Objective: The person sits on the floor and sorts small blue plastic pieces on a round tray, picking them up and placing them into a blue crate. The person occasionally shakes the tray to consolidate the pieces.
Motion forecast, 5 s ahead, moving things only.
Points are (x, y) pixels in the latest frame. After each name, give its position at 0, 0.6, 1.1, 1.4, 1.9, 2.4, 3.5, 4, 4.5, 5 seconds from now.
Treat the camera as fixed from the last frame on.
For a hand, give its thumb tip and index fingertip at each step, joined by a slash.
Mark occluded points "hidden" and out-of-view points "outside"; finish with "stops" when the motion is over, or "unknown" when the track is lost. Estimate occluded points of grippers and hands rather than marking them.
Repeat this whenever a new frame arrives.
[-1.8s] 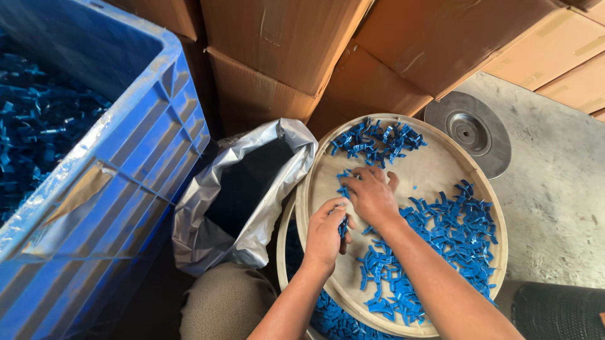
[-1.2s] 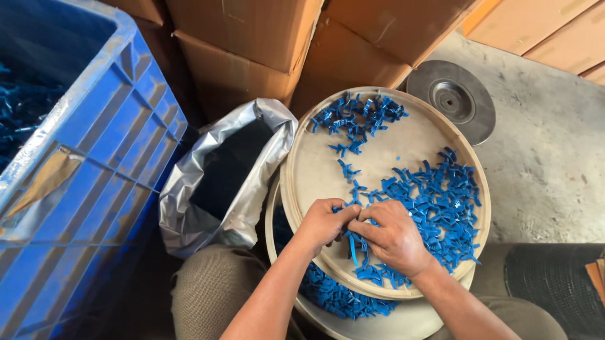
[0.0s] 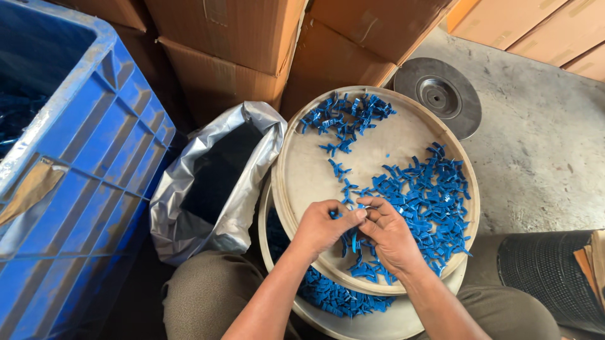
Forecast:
handful of blue plastic pieces: (342, 225) (328, 210) (342, 237) (343, 240) (338, 221) (346, 243) (227, 183) hidden hidden hidden
small blue plastic piece: hidden (362, 224) (365, 213) (365, 212) (370, 221) (368, 220) (442, 238) (429, 234) (433, 231) (454, 227)
left hand: (359, 208)/(353, 218) (344, 201)/(343, 212) (357, 219)/(354, 228) (363, 227)/(357, 237) (350, 210)/(345, 221) (368, 230)/(357, 242) (228, 156)/(229, 155) (181, 156)/(175, 160) (217, 167)/(200, 152) (352, 200)/(335, 172)
right hand: (360, 221)/(361, 201) (364, 228)/(370, 209) (367, 219)/(374, 203) (368, 219)/(373, 203) (377, 218)/(379, 205) (373, 224)/(376, 208) (449, 241)/(452, 231) (435, 235)/(434, 230) (442, 234)/(442, 227) (463, 234)/(459, 226)

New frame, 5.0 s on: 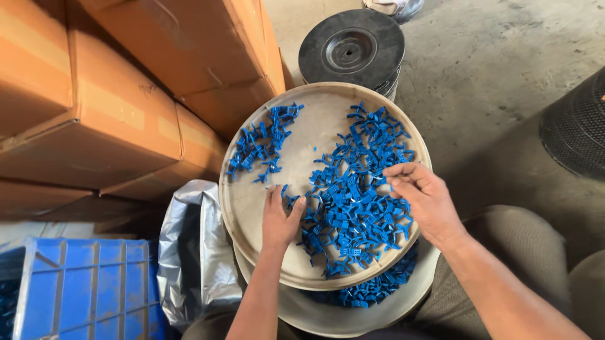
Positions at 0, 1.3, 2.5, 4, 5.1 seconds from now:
left hand: (302, 201)/(279, 186) (297, 141)/(295, 118) (292, 235)/(291, 225) (291, 211)/(295, 217) (264, 208)/(268, 208)
right hand: (390, 181)/(385, 174) (342, 254)/(339, 248) (345, 245)/(341, 233) (310, 212)/(312, 206) (286, 204)/(287, 192)

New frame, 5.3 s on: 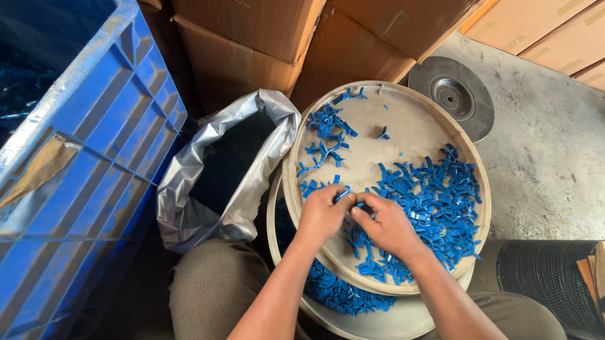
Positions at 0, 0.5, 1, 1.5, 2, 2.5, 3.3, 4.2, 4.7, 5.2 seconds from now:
handful of blue plastic pieces: (340, 195) (315, 184) (339, 206) (347, 208) (348, 205) (348, 202) (339, 208) (344, 209) (329, 199) (325, 198)
left hand: (354, 194)/(347, 193) (325, 175)/(325, 176) (357, 208)/(342, 200) (354, 220)/(342, 221) (363, 234)/(352, 234) (358, 200)/(350, 208) (335, 187)/(348, 201) (360, 203)/(358, 208) (343, 190)/(340, 188) (344, 192)/(339, 197)
right hand: (353, 211)/(353, 201) (354, 207)/(338, 183) (366, 216)/(359, 198) (364, 219)/(358, 203) (384, 209)/(382, 197) (363, 213)/(368, 210) (349, 221)/(349, 218) (363, 213)/(371, 212) (357, 213)/(357, 203) (353, 219)/(348, 204)

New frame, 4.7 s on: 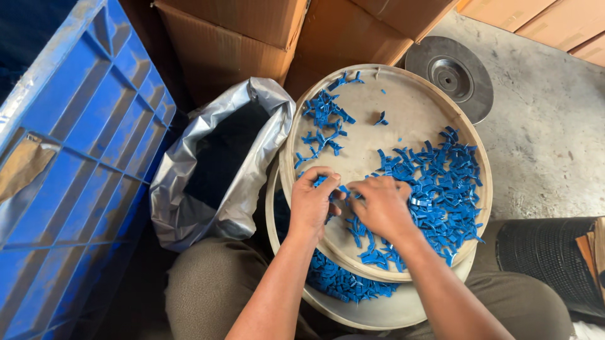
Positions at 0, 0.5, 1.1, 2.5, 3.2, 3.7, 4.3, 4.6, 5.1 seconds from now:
handful of blue plastic pieces: (325, 187) (321, 185) (330, 191) (281, 176) (281, 173) (285, 173) (288, 172) (290, 172) (303, 184)
left hand: (338, 177)/(335, 175) (340, 178)/(335, 184) (353, 197)/(340, 194) (291, 158)/(292, 161) (295, 156)/(295, 160) (300, 157)/(298, 159) (305, 156)/(304, 159) (305, 157)/(303, 162) (285, 163)/(303, 167)
right hand: (354, 199)/(354, 189) (351, 206)/(345, 190) (353, 188)/(363, 187) (321, 198)/(316, 175) (324, 187)/(328, 179) (325, 210)/(323, 200) (334, 211)/(333, 202) (327, 222)/(330, 216) (336, 159)/(336, 150)

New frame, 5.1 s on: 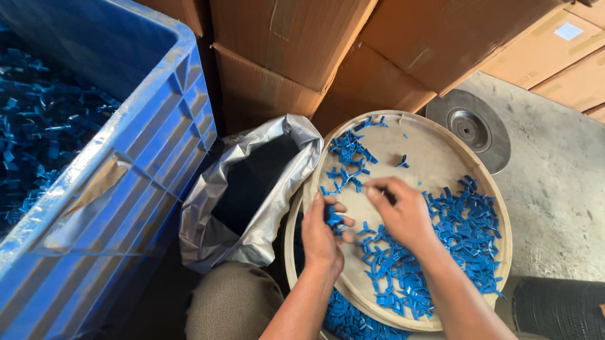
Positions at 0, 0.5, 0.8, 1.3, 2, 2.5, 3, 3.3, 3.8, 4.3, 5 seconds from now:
handful of blue plastic pieces: (333, 218) (320, 211) (361, 234) (367, 230) (354, 221) (338, 223) (337, 222) (342, 222) (338, 218) (360, 231) (351, 221)
left hand: (318, 197)/(333, 202) (328, 197)/(329, 199) (378, 238)/(363, 224) (381, 224)/(378, 238) (365, 213)/(363, 222) (335, 205)/(338, 197) (322, 196)/(336, 200) (336, 198)/(341, 199) (350, 208)/(347, 210) (375, 228)/(372, 226) (363, 217)/(363, 211)
right hand: (365, 198)/(365, 188) (348, 213)/(345, 193) (375, 206)/(375, 199) (406, 196)/(401, 194) (381, 221)/(379, 209) (331, 185)/(333, 172) (363, 201)/(361, 182) (344, 167)/(348, 137) (374, 203)/(374, 199) (370, 227)/(370, 218) (380, 199)/(383, 194)

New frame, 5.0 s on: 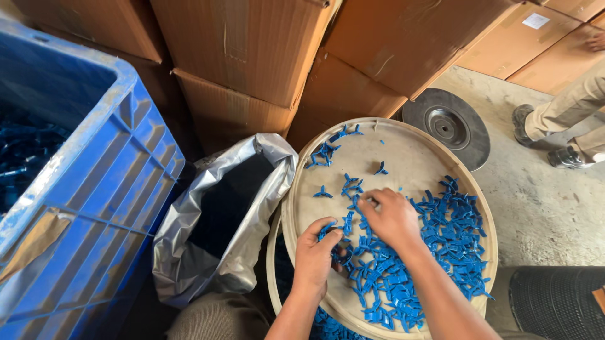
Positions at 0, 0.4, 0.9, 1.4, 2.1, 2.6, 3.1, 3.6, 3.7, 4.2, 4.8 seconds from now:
handful of blue plastic pieces: (328, 234) (313, 239) (332, 239) (346, 246) (322, 236) (320, 235) (315, 232) (327, 238) (326, 238) (326, 241) (328, 242)
left hand: (339, 230)/(340, 223) (329, 227)/(328, 232) (339, 229)/(345, 240) (363, 249)/(360, 247) (335, 229)/(336, 234) (330, 225)/(335, 234) (327, 221)/(333, 230) (339, 227)/(337, 242) (338, 228)/(334, 243) (341, 237)/(341, 233) (343, 238)/(342, 234)
right hand: (357, 208)/(361, 202) (345, 202)/(348, 202) (366, 230)/(366, 216) (370, 231)/(360, 231) (388, 226)/(393, 234) (330, 169)/(330, 153) (342, 188)/(339, 181) (348, 228)/(347, 230) (356, 221)/(358, 223) (332, 153)/(336, 150) (358, 155)/(355, 149)

